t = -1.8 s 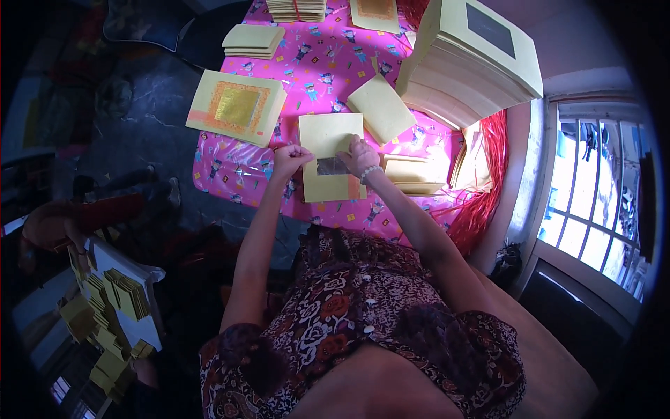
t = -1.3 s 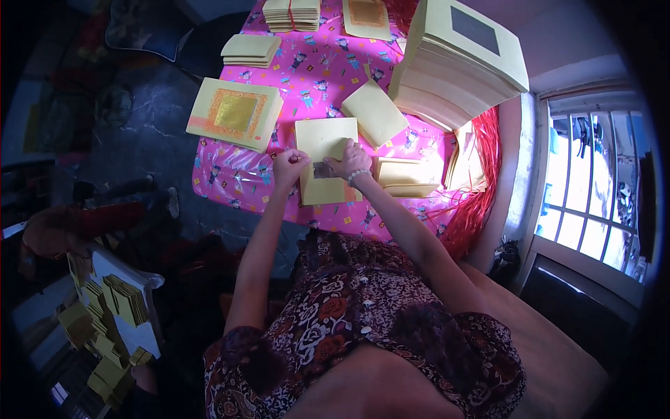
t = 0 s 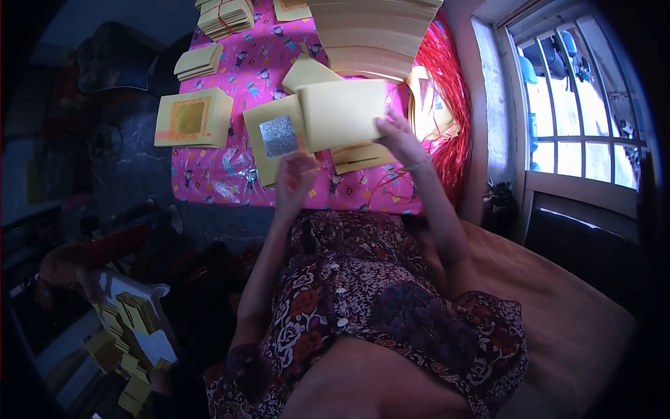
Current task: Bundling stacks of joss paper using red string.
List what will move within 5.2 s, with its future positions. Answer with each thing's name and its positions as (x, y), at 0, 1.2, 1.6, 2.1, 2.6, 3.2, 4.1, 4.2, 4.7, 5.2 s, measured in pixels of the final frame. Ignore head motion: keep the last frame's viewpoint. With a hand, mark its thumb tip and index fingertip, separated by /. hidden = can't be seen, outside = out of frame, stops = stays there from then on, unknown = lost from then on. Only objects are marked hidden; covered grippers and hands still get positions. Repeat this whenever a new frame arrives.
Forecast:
yellow joss paper with silver foil: (343, 113) (351, 139) stops
left hand: (313, 173)/(306, 159) (335, 163)/(324, 145) (334, 166)/(320, 143) (341, 170)/(347, 152) (345, 163)/(350, 149) (347, 165)/(347, 150) (295, 180)/(289, 169) (295, 179)/(289, 170) (294, 175)/(289, 170) (268, 172)/(264, 157)
right hand: (378, 119)/(373, 110) (376, 145)/(379, 141) (375, 144)/(381, 142) (377, 144)/(382, 141) (376, 146)/(383, 139) (381, 141)/(384, 135) (315, 167)/(318, 161) (315, 166)/(318, 161) (315, 163)/(319, 159) (313, 154)/(316, 151)

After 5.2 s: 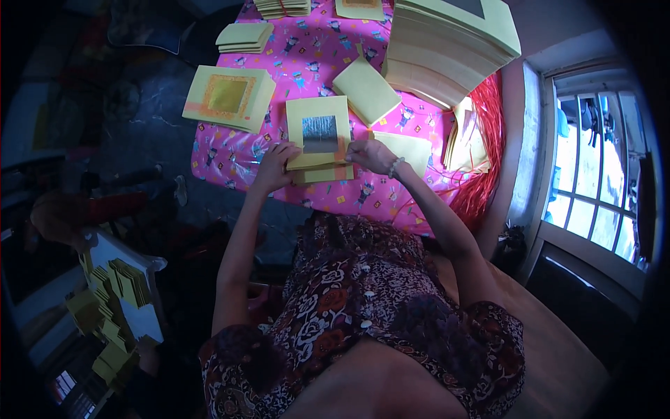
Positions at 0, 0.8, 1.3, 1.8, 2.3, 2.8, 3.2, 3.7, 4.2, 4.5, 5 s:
left hand: (299, 166)/(298, 150) (296, 138)/(291, 138) (297, 138)/(286, 127) (299, 140)/(294, 133) (299, 140)/(295, 134) (299, 140)/(296, 135) (302, 135)/(298, 131) (319, 137)/(303, 131) (321, 141)/(306, 133) (320, 141)/(305, 131) (306, 137)/(301, 128)
right hand: (349, 159)/(352, 157) (341, 135)/(351, 132) (343, 133)/(356, 133) (344, 138)/(357, 139) (344, 137)/(357, 140) (344, 137)/(356, 139) (344, 134)/(356, 136) (340, 125)/(355, 119) (334, 146)/(339, 139) stops

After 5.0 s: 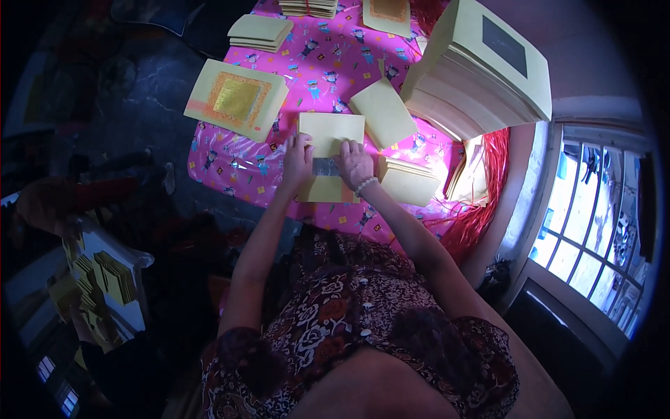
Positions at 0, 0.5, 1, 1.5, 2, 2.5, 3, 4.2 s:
yellow joss paper with silver foil: (331, 134) (334, 134) (330, 132) (406, 181) (405, 178) (404, 179) (404, 178) (410, 181)
left hand: (311, 147)/(308, 138) (306, 144)/(301, 135) (287, 132)/(284, 130) (357, 174)/(356, 168) (368, 172)/(363, 166) (365, 171)/(360, 163) (366, 174)/(362, 160) (368, 173)/(363, 154)
right hand: (335, 157)/(345, 147) (324, 157)/(335, 141) (323, 150)/(330, 142) (410, 179)/(415, 174) (410, 177)/(419, 174) (409, 179)/(418, 175) (408, 179)/(418, 175) (421, 173)/(432, 170)

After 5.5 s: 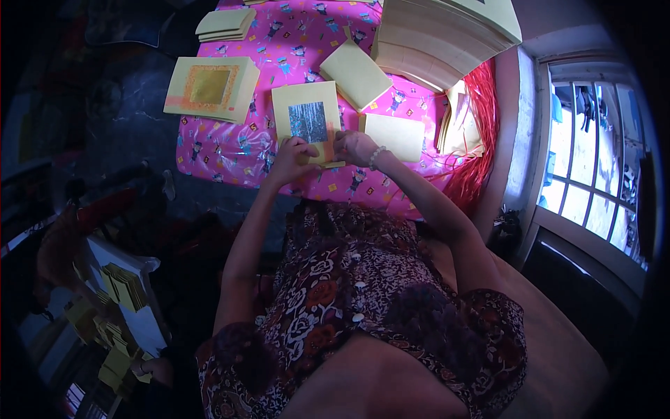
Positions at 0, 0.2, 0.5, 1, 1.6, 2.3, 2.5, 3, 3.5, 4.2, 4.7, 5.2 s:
yellow joss paper with silver foil: (308, 124) (309, 124) (307, 124) (304, 120) (306, 111) (307, 115) (307, 115) (308, 115) (304, 115) (307, 107) stops
left hand: (316, 169)/(314, 154) (316, 169)/(314, 154) (316, 168)/(312, 154) (282, 148)/(280, 134) (285, 122)/(278, 123) (285, 124)/(272, 115) (286, 123)/(271, 116) (286, 123)/(278, 121) (286, 123)/(280, 121) (306, 123)/(290, 115) (300, 124)/(290, 117) (305, 128)/(288, 119)
right hand: (338, 158)/(341, 153) (336, 158)/(341, 153) (335, 156)/(339, 151) (338, 143)/(341, 140) (330, 121)/(341, 119) (331, 119)/(343, 119) (331, 121)/(343, 119) (331, 121)/(343, 119) (329, 119)/(341, 119) (327, 115)/(340, 112) (313, 130)/(319, 122) (317, 134)/(321, 128)

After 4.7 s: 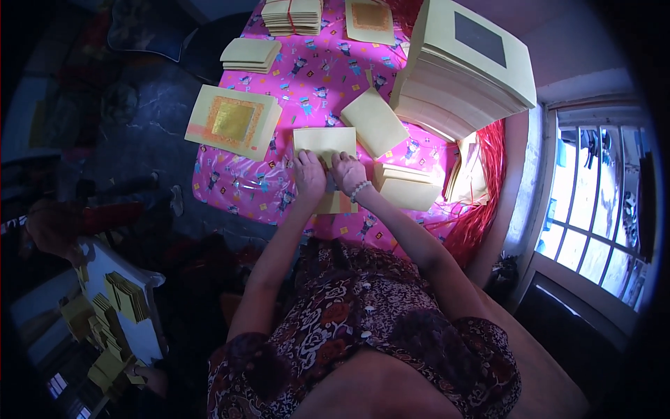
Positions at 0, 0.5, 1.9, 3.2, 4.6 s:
yellow joss paper with silver foil: (325, 146) (326, 146) (326, 149) (354, 163) (400, 184)
left hand: (319, 162)/(310, 154) (324, 167)/(308, 157) (309, 171)/(308, 169) (311, 173)/(312, 167) (368, 184)/(362, 182)
right hand: (332, 169)/(337, 162) (335, 174)/(340, 168) (334, 170)/(342, 165) (391, 160)/(391, 155) (418, 184)/(418, 182)

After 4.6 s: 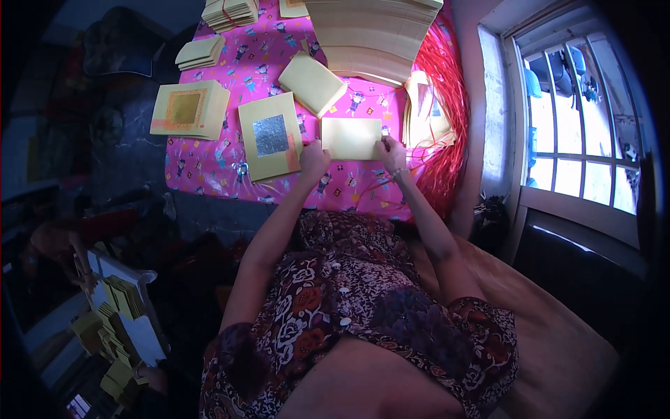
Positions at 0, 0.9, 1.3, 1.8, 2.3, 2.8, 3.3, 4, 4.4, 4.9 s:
yellow joss paper with silver foil: (270, 136) (270, 136) (270, 136) (270, 136) (270, 136) (253, 138) (254, 136) (246, 128) (239, 112) (250, 105)
left hand: (325, 149)/(320, 149) (326, 148)/(319, 147) (324, 148)/(317, 147) (320, 148)/(312, 138) (281, 179)/(276, 162) (285, 177)/(278, 160) (285, 174)/(279, 160) (255, 160)/(253, 141) (252, 137)/(252, 134) (257, 133)/(249, 129)
right hand: (378, 141)/(379, 140) (374, 140)/(378, 136) (372, 138)/(377, 134) (388, 128)/(396, 124) (309, 167)/(306, 152) (306, 170)/(307, 158) (305, 164)/(309, 158) (303, 149)/(306, 143) (293, 137)/(300, 124) (299, 126)/(310, 124)

